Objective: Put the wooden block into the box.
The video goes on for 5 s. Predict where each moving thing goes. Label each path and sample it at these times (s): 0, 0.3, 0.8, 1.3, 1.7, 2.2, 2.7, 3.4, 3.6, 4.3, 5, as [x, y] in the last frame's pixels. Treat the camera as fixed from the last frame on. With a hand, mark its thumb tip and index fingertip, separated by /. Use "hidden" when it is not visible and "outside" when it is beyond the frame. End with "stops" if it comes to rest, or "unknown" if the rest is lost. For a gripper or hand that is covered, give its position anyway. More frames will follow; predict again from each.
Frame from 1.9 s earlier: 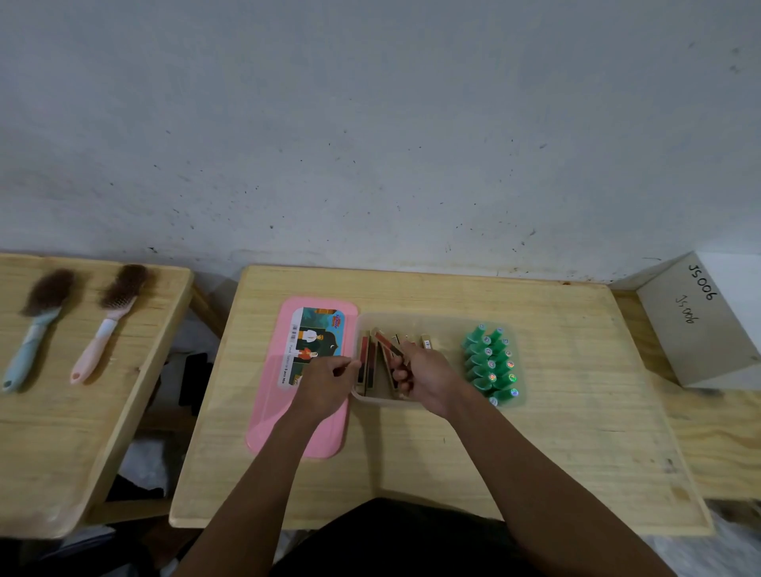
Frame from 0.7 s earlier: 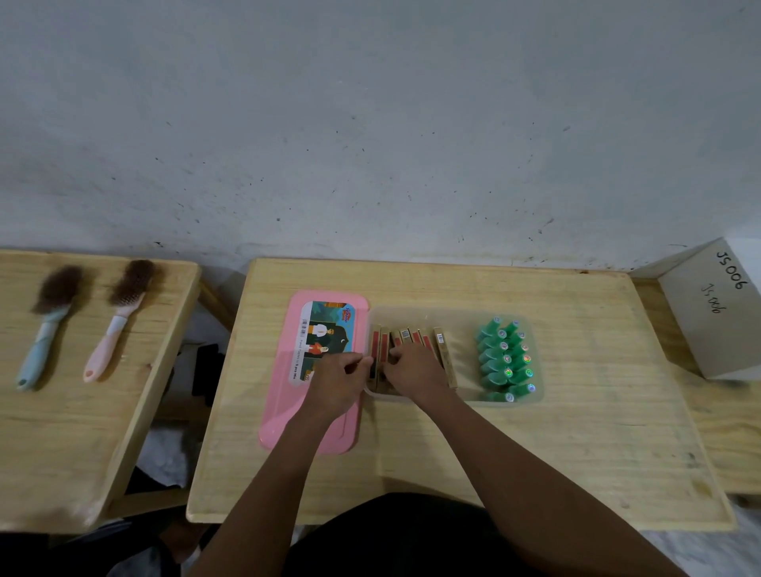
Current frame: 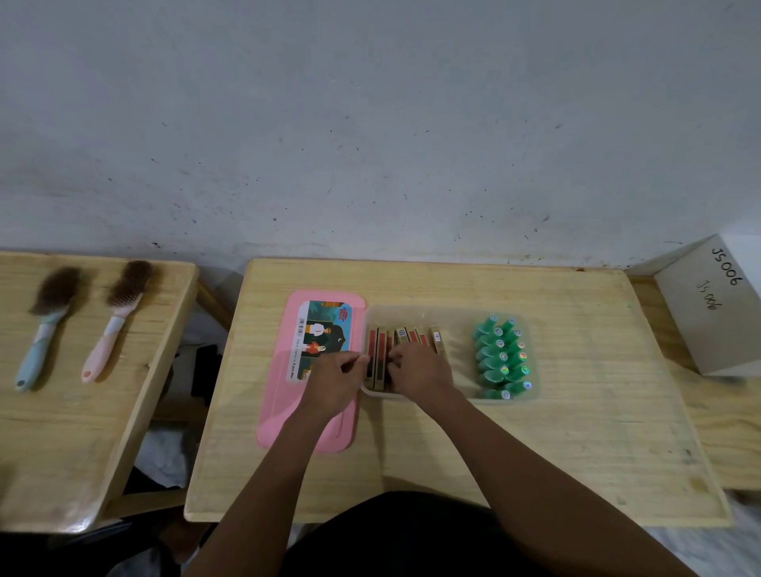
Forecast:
slim gold, red and black block: [402, 337] [402, 337] [402, 337] [402, 337] [406, 343] [409, 343] [417, 339] [401, 347] [395, 354] [396, 359] [399, 359]
right hand: [394, 361]/[388, 360] [388, 344]/[385, 343] [393, 336]/[387, 339] [410, 358]/[415, 355] [399, 358]/[421, 364] [411, 363]/[421, 356] [427, 345]/[409, 352] [414, 345]/[405, 364] [399, 351]/[399, 372] [420, 356]/[422, 355] [396, 350]/[403, 344]

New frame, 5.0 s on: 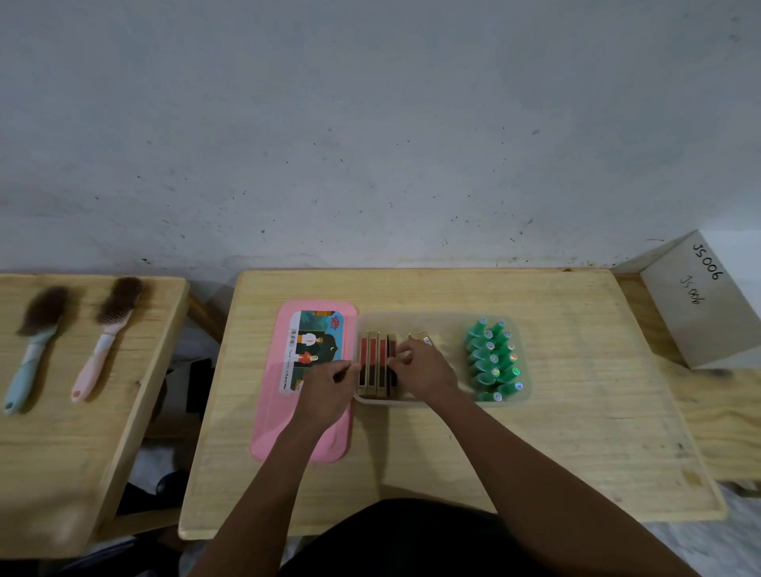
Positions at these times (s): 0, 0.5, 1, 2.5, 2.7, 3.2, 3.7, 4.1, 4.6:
slim gold, red and black block: [413, 350] [419, 349] [415, 349] [419, 356] [416, 356] [400, 363] [400, 364] [401, 365] [407, 376]
left hand: [357, 363]/[361, 380] [358, 363]/[358, 384] [358, 363]/[360, 385] [357, 362]/[361, 382] [357, 362]/[362, 380] [357, 363]/[358, 382] [357, 363]/[358, 385] [357, 362]/[362, 381] [320, 392]/[283, 387]
right hand: [388, 357]/[395, 351] [423, 360]/[429, 353] [408, 359]/[421, 370] [424, 360]/[418, 360] [415, 365]/[414, 359] [392, 359]/[400, 356] [391, 363]/[395, 351] [404, 364]/[400, 355] [403, 404]/[405, 406]

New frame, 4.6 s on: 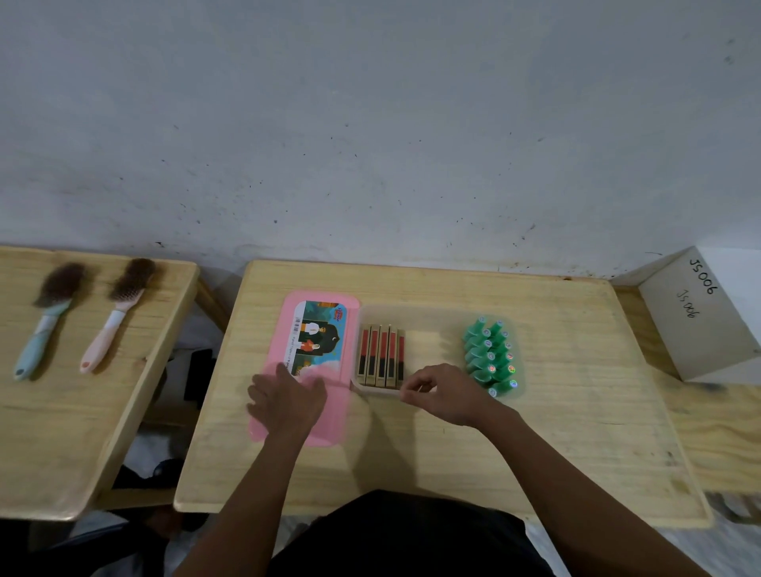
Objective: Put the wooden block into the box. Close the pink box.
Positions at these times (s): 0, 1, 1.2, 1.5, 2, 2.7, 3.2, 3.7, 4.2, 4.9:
pink lid with picture label: [308, 366] [329, 275] [359, 258] [381, 292] [393, 300] [412, 308] [445, 330] [452, 351] [446, 348] [443, 344]
clear plastic box: [438, 353] [436, 356] [436, 356] [441, 355] [446, 367] stops
left hand: [320, 379]/[284, 372] [315, 269]/[300, 275] [339, 261]/[327, 270] [358, 282]/[347, 289] [368, 292]/[357, 299] [378, 300]/[368, 303] [357, 299]/[358, 301] [361, 336]/[356, 349] [355, 337]/[352, 348] [383, 335]/[369, 309]
right hand: [400, 393]/[402, 396] [482, 364]/[483, 365] [483, 387]/[493, 388] [486, 387]/[495, 388] [490, 387]/[497, 390] [486, 314]/[478, 333] [508, 322]/[510, 316] [497, 308]/[520, 295] [494, 309]/[510, 296] [496, 316]/[489, 312]

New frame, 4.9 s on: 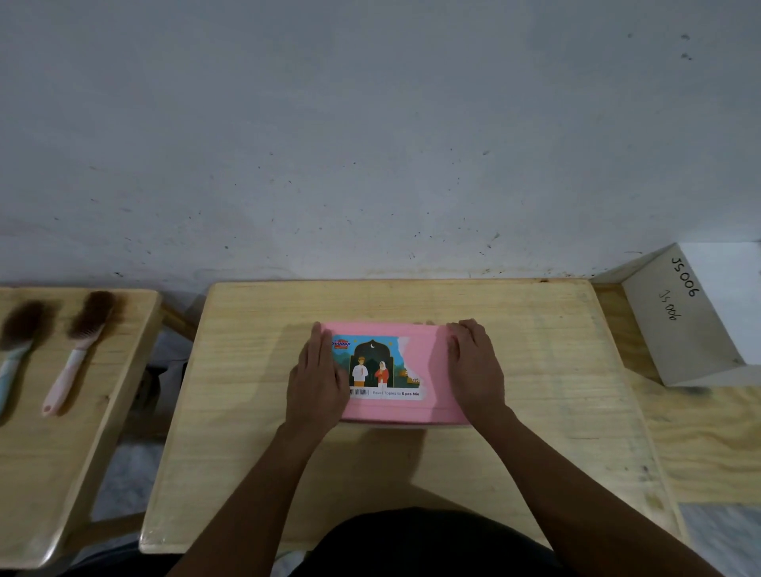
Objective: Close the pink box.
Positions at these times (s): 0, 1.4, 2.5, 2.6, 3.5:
pink lid with picture label: [398, 372] [394, 378] [396, 376] [397, 366] [399, 297]
clear plastic box: [398, 395] [398, 395] [395, 399] [396, 389] [399, 311]
left hand: [338, 365]/[327, 335] [357, 373]/[340, 340] [318, 377]/[326, 385] [319, 365]/[328, 373] [330, 298]/[337, 311]
right hand: [457, 337]/[452, 330] [434, 364]/[451, 335] [476, 375]/[474, 362] [477, 369]/[468, 356] [469, 295]/[461, 286]

